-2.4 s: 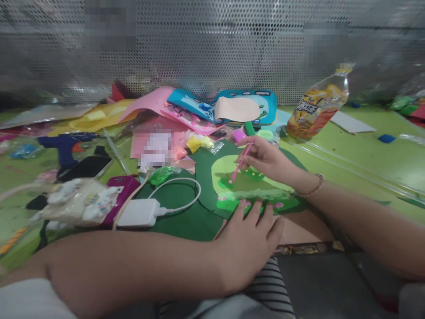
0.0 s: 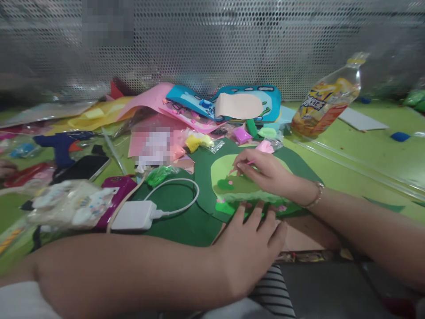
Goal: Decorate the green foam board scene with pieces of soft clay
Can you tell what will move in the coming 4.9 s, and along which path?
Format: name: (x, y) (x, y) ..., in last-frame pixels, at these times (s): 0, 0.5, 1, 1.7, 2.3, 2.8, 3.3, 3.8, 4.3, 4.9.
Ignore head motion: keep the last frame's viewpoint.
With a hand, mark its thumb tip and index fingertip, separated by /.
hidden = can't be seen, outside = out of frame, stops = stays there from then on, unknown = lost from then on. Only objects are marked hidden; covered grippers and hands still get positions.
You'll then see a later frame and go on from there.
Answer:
pink clay sculpting tool: (243, 166) (242, 172) (242, 172) (242, 176) stops
right hand: (242, 166)/(237, 169) (244, 172)/(237, 173) (242, 171)/(237, 173) (240, 176)/(234, 177) (244, 174)/(236, 175) (241, 176)/(236, 179) (242, 174)/(237, 175) stops

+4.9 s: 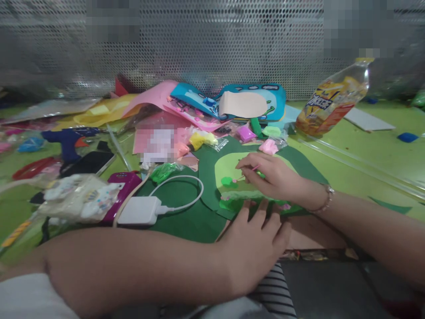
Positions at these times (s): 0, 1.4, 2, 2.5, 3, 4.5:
right hand: (245, 171)/(241, 172) (242, 165)/(243, 169) stops

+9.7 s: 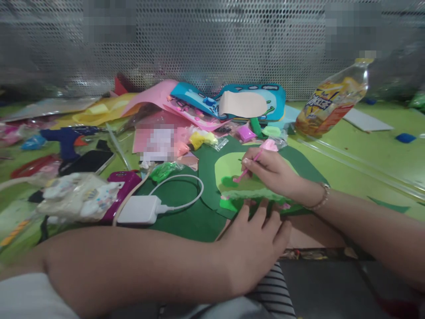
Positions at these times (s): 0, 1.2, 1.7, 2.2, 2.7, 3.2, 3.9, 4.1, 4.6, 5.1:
pink clay sculpting tool: (250, 165) (251, 170) (252, 172) (267, 151) (281, 132) hidden hidden hidden hidden hidden
clear bag of pale yellow clay: (212, 139) (212, 139) (212, 139) (219, 141) (223, 142) (244, 137) hidden hidden hidden hidden
right hand: (245, 161)/(250, 172) (257, 160)/(254, 173) (257, 159)/(253, 172) unknown

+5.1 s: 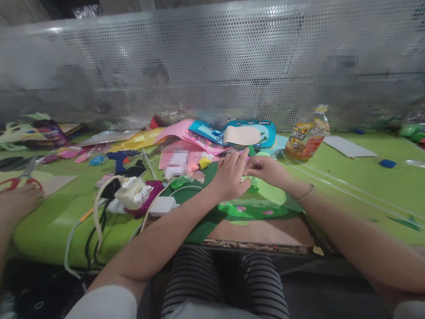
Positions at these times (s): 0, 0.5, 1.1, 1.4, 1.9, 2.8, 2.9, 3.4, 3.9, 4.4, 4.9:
clear bag of pale yellow clay: hidden (242, 178) (243, 174) (241, 172) (243, 172) (244, 174) (244, 174) (244, 173) (246, 174) (243, 164) (244, 168)
left hand: (248, 177)/(248, 151) (244, 162)/(238, 171) (243, 163)/(237, 172) (240, 162)/(235, 171) (240, 164)/(234, 173) (247, 167)/(237, 176) (247, 166)/(238, 177) (248, 163)/(240, 175) (246, 161)/(236, 171) (256, 174)/(241, 152) (254, 175)/(242, 165)
right hand: (242, 172)/(249, 175) (242, 171)/(250, 174) (245, 166)/(251, 174) (244, 163)/(251, 172) (244, 161)/(251, 171) (244, 168)/(249, 174) (244, 167)/(250, 174) (245, 160)/(254, 172) (247, 157)/(253, 167) (250, 157)/(255, 164) (246, 166)/(245, 167)

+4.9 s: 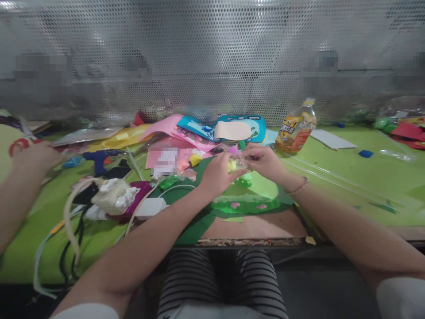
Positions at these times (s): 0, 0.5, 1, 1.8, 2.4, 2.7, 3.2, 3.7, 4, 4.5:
clear bag of pale yellow clay: (236, 164) (234, 164) (234, 166) (299, 272) (327, 296) (309, 297) (283, 284) (284, 282) stops
left hand: (247, 170)/(234, 161) (244, 172)/(232, 170) (245, 172)/(234, 173) (317, 300)/(281, 248) (336, 317)/(309, 277) (295, 301)/(282, 289) (271, 278)/(264, 273) (270, 280)/(262, 276) (274, 283)/(264, 277) (272, 279)/(264, 276)
right hand: (237, 161)/(237, 163) (241, 160)/(241, 167) (239, 165)/(240, 169) (239, 158)/(244, 168) (228, 180)/(230, 182) (229, 181)/(228, 183) stops

